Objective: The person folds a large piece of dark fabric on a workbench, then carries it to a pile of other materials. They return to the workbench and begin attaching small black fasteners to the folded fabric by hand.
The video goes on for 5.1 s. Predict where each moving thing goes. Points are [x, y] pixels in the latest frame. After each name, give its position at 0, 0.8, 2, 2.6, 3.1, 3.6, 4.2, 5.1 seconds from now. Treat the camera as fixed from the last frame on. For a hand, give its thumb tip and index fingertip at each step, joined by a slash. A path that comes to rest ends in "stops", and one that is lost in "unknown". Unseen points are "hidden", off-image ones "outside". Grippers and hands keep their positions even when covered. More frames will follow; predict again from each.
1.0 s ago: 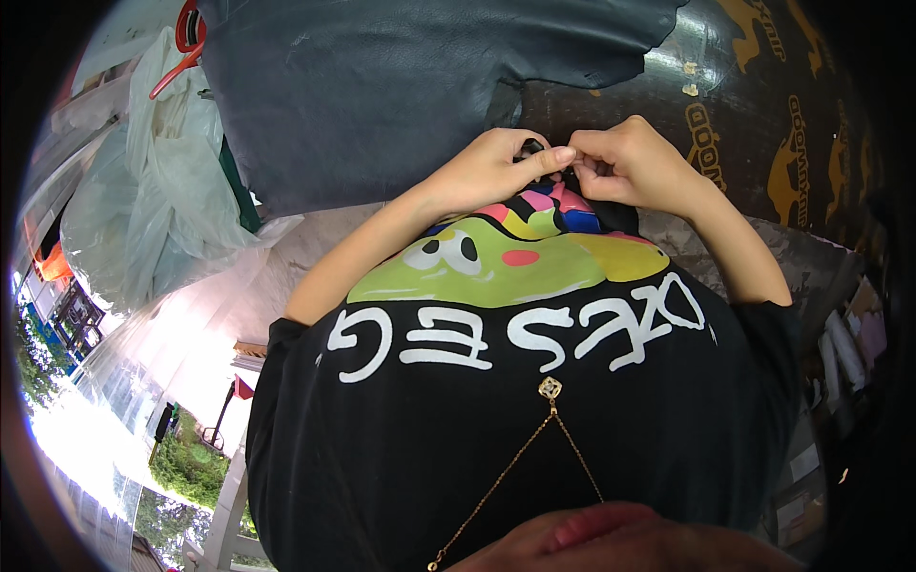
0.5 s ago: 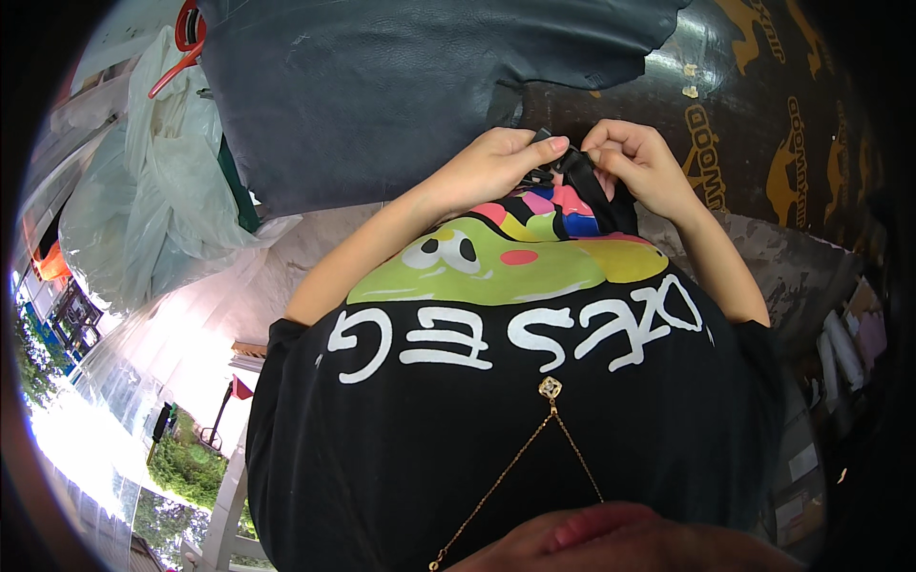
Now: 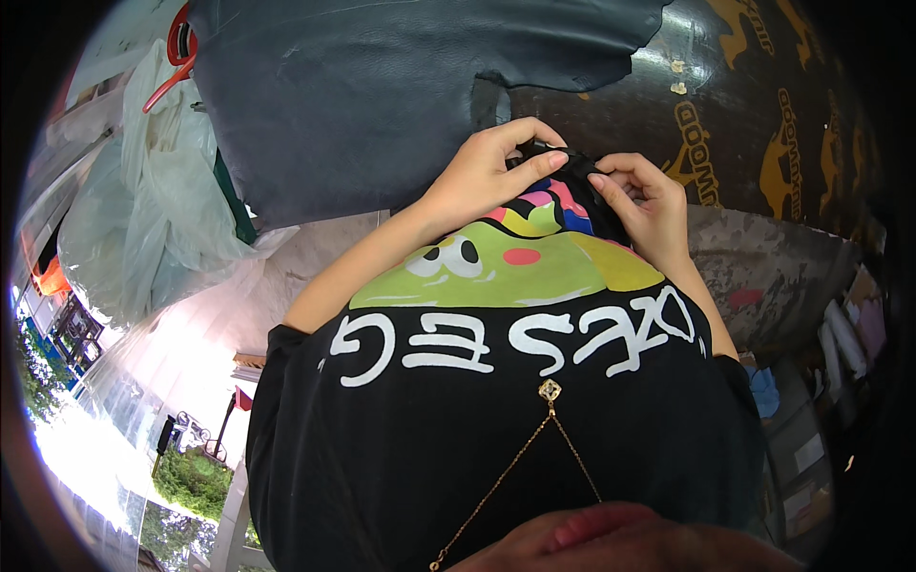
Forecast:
black strap with buckle: [575, 164] [565, 172] [566, 185] [577, 187] [574, 184] [575, 188] [582, 193] [589, 195]
left hand: [566, 160]/[558, 160] [559, 160]/[558, 170] [555, 189]/[550, 176] [564, 182]/[555, 178] [563, 179]/[557, 168] [560, 188]/[558, 171] [563, 178]/[559, 179] [574, 190]/[570, 190]
right hand: [593, 181]/[595, 168] [582, 188]/[575, 167] [559, 200]/[572, 188] [575, 195]/[579, 169] [581, 199]/[577, 173] [582, 190]/[575, 194] [574, 205]/[587, 179] [587, 207]/[592, 174]

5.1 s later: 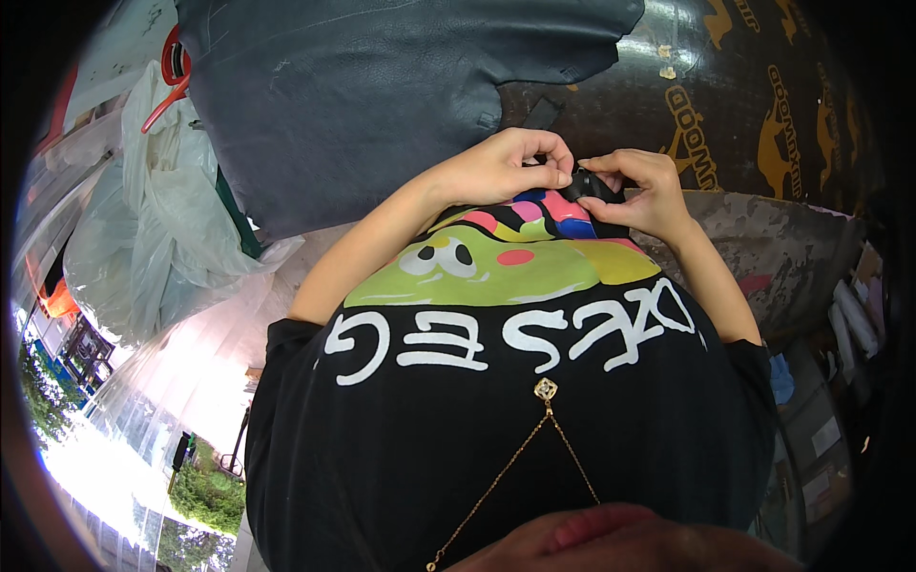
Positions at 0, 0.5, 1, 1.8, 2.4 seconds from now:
right hand: [585, 199]/[587, 165] [575, 198]/[583, 173] [587, 210]/[593, 179] [568, 199]/[585, 169] [589, 220]/[599, 188]

